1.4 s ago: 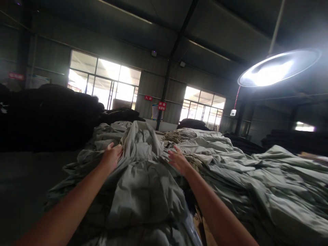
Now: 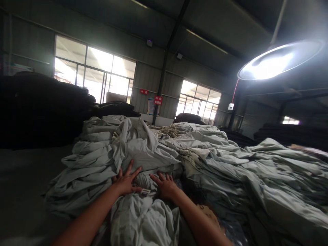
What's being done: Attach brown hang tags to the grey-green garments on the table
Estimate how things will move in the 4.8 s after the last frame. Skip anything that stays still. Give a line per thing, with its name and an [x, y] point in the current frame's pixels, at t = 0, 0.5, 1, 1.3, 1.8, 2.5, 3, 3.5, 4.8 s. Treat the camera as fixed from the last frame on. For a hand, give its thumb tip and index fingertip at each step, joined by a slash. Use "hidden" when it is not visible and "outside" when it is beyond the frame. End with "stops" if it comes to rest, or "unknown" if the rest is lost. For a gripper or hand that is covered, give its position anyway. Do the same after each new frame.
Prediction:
grey-green garment: [145, 215] [146, 227] [145, 239] [146, 235] [144, 232] [153, 226] [139, 218] stops
brown and white hang tags: hidden hidden hidden hidden hidden [214, 242] [215, 237] [216, 229] [199, 217]
left hand: [139, 190]/[140, 167] [137, 193]/[144, 181] [145, 196]/[143, 201] [139, 195]/[145, 193] [135, 200]/[146, 182] [155, 184]/[157, 184] [193, 241]/[196, 240] [194, 221]/[198, 208] [185, 194]/[183, 190]
right hand: [155, 200]/[151, 175] [162, 196]/[154, 180] [166, 234]/[159, 234] [163, 210]/[154, 207] [143, 206]/[142, 194] [198, 197]/[195, 193] [207, 216]/[206, 203] [198, 200]/[197, 196] [192, 191]/[184, 182]

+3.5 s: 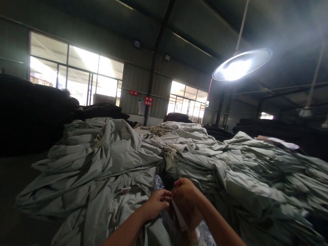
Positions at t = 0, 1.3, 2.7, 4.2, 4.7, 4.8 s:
grey-green garment: [120, 212] [120, 212] [117, 219] [118, 219] [115, 226] [115, 227]
brown and white hang tags: [186, 212] [167, 201] [137, 213] [139, 214] [136, 220] [135, 221]
left hand: [168, 208]/[173, 197] [157, 184]/[157, 181] [120, 191]/[125, 191] [119, 190]/[125, 191] [122, 189]/[124, 189] [124, 191]/[125, 190]
right hand: [175, 190]/[174, 187] [164, 181]/[160, 175] [134, 182]/[135, 189] [136, 185]/[134, 191] [133, 191]/[131, 195] [133, 190]/[132, 193]

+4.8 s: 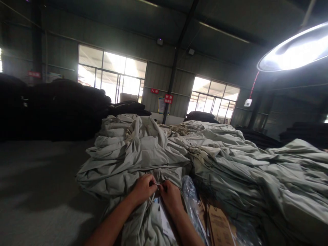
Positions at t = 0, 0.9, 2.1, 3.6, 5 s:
grey-green garment: [146, 219] [139, 222] [141, 228] [146, 222] [147, 225]
brown and white hang tags: [166, 219] [160, 215] [165, 222] [164, 211] [167, 209]
left hand: [153, 186]/[155, 186] [154, 184]/[158, 184] [163, 182]/[165, 184] [155, 186]/[158, 188] [160, 181]/[161, 183]

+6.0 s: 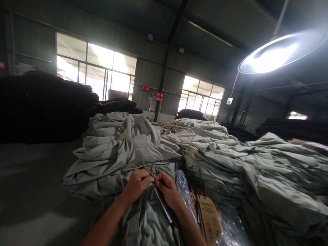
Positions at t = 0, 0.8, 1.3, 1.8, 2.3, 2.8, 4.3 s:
grey-green garment: [143, 219] [143, 219] [153, 213] [155, 224] [160, 221] [141, 146] [139, 141]
grey-green garment: hidden hidden hidden hidden hidden [143, 199] [150, 203]
brown and white hang tags: [163, 204] [158, 187] [161, 170] [165, 176] [166, 176] hidden hidden
left hand: [151, 179]/[143, 185] [147, 171]/[150, 173] [143, 176]/[147, 168] [137, 187]/[145, 187] [124, 229]/[132, 227] unknown
right hand: [155, 182]/[156, 183] [162, 181]/[155, 173] [168, 167]/[169, 176] [179, 199]/[164, 192] [183, 178]/[185, 183] [162, 148]/[164, 137] unknown

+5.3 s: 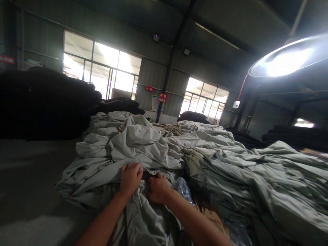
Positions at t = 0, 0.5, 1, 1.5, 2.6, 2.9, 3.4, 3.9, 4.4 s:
grey-green garment: [143, 215] [153, 235] [153, 235] [153, 235] [153, 235] [153, 235] [144, 219] [143, 208] [143, 209]
brown and white hang tags: hidden [217, 244] [217, 242] [223, 237] [180, 218] [175, 222] [175, 218] [162, 209] hidden
left hand: [141, 169]/[142, 171] [175, 197]/[180, 196] [201, 234]/[207, 218] [205, 231]/[207, 222] [172, 201]/[167, 200] [169, 200]/[162, 202] [145, 182]/[150, 182] [145, 174]/[147, 177] [149, 177]/[152, 177]
right hand: [149, 193]/[148, 182] [194, 195]/[188, 193] [212, 225]/[213, 210] [216, 204]/[213, 200] [183, 194]/[175, 182] [176, 192]/[171, 184] [169, 180]/[166, 181] [158, 179]/[154, 180] [155, 179]/[153, 179]

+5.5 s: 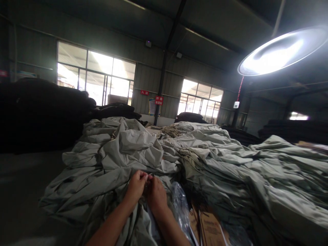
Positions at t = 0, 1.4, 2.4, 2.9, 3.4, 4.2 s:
brown and white hang tags: hidden [154, 210] [152, 207] [156, 204] stops
left hand: [148, 175]/[147, 176] [152, 180]/[151, 177] [147, 177]/[151, 180] [150, 180]/[153, 179] [149, 178]/[148, 178] [147, 179]/[151, 181]

